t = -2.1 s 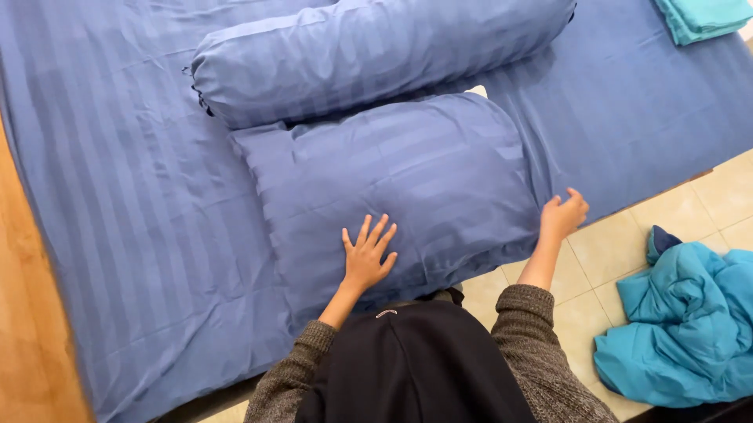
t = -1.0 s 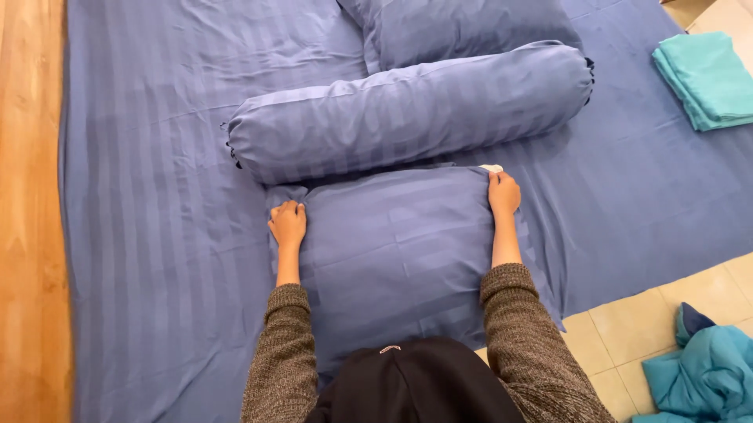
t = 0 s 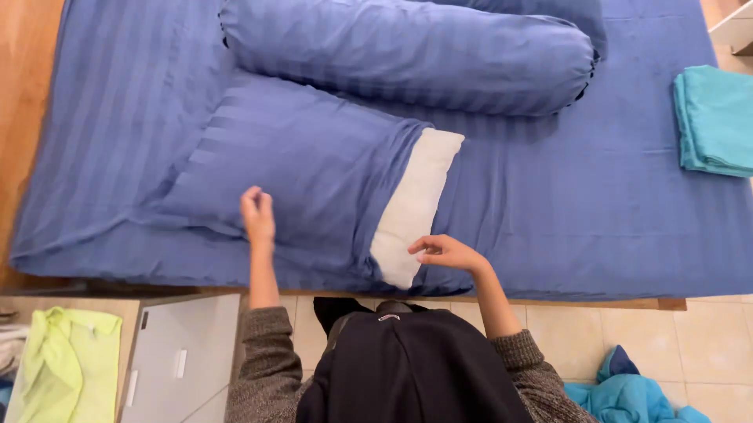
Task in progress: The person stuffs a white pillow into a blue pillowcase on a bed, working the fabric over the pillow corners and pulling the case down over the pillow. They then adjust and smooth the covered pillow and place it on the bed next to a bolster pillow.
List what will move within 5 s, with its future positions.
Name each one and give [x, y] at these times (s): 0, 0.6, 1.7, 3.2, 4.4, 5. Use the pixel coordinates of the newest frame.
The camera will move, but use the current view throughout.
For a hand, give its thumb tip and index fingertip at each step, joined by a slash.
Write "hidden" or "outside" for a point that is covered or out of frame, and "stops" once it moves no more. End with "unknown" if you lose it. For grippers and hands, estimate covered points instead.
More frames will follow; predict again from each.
blue striped pillowcase: [304, 179] [293, 188] [288, 189] [314, 190] [312, 190] [308, 196]
white pillow: [414, 206] [402, 212] [397, 206] hidden hidden [404, 220]
left hand: [264, 194]/[258, 188] [354, 263]/[339, 260] [360, 274]/[355, 261] [391, 277]/[380, 271] [386, 265]/[391, 241] [363, 253]/[357, 224]
right hand: [418, 264]/[409, 257] [401, 247]/[412, 238] [380, 258]/[388, 250] [451, 155]/[455, 140] [420, 249]/[417, 246] [403, 278]/[403, 274]

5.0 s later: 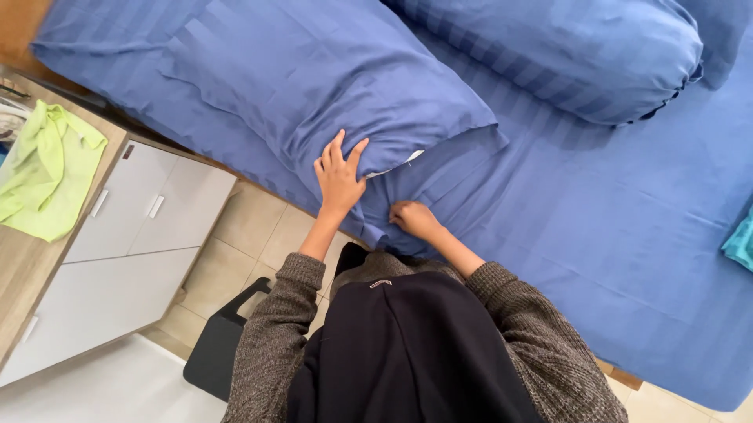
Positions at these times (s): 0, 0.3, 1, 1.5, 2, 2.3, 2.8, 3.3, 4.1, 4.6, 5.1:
white pillow: [412, 156] [397, 157] [411, 162] [410, 172] [387, 174] [391, 182] [408, 174] [408, 152] [399, 171] [402, 163] [416, 152]
left hand: [359, 174]/[364, 140] [352, 169]/[349, 132] [366, 182]/[362, 145] [373, 200]/[376, 184] [339, 191]/[345, 189] [360, 192]/[351, 187] [336, 212]/[355, 197] [340, 172]/[349, 149] [337, 208]/[342, 194] [348, 189]/[344, 182] [381, 170]/[374, 154]
right hand: [391, 221]/[394, 217] [360, 201]/[354, 189] [374, 212]/[387, 218] [369, 211]/[376, 203] [372, 207]/[374, 202] [368, 223]/[365, 216] [362, 214]/[353, 209] [376, 182]/[372, 167] [374, 213]/[371, 195] [380, 201]/[383, 190] [474, 138]/[475, 126]

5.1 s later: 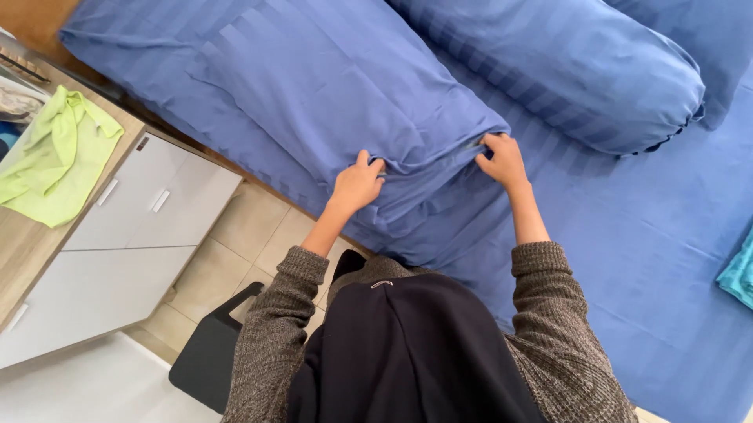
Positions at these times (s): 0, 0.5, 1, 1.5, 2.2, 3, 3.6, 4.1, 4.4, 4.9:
blue striped pillowcase: [347, 103] [356, 94] [325, 130] [331, 136] [329, 126] [332, 130] [330, 129] [323, 130] [321, 127] [344, 121]
white pillow: [419, 166] [433, 156] [352, 206] [393, 218] [430, 211] [382, 207] [354, 206] [332, 212] hidden hidden
left hand: [383, 181]/[378, 164] [388, 167]/[394, 149] [313, 188]/[314, 172] [407, 206]/[414, 208] [418, 205]/[426, 210] [414, 156]/[451, 134] [334, 229]/[332, 208] [311, 236]/[300, 225] [279, 214]/[265, 204] [309, 212]/[299, 214]
right hand: [477, 157]/[479, 145] [461, 169]/[465, 164] [414, 240]/[410, 225] [407, 229]/[412, 221] [439, 239]/[457, 228] [403, 225]/[391, 220] [424, 193]/[422, 163] [423, 167]/[418, 161] [420, 187]/[412, 174] [477, 121]/[479, 103]

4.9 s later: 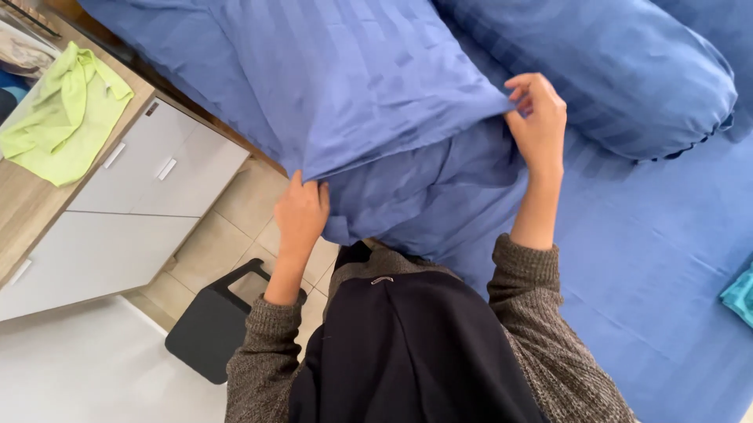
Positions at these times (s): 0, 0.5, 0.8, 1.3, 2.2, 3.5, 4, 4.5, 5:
blue striped pillowcase: [371, 94] [358, 101] [362, 97] [368, 105] [376, 87] [455, 143] [451, 134] [456, 127] [452, 136]
left hand: [325, 186]/[315, 187] [348, 176]/[347, 167] [328, 169]/[317, 158] [330, 223]/[334, 216] [337, 143]/[338, 121] [388, 114]/[377, 83] [356, 85]/[334, 66] [358, 80]/[343, 62] [367, 92]/[367, 66]
right hand: [507, 103]/[512, 85] [458, 181]/[465, 139] [467, 175]/[467, 141] [518, 163]/[509, 143] [390, 164]/[400, 143] [559, 199]/[559, 206] [568, 209]/[571, 208] [506, 216]/[525, 231] [425, 188]/[446, 215]

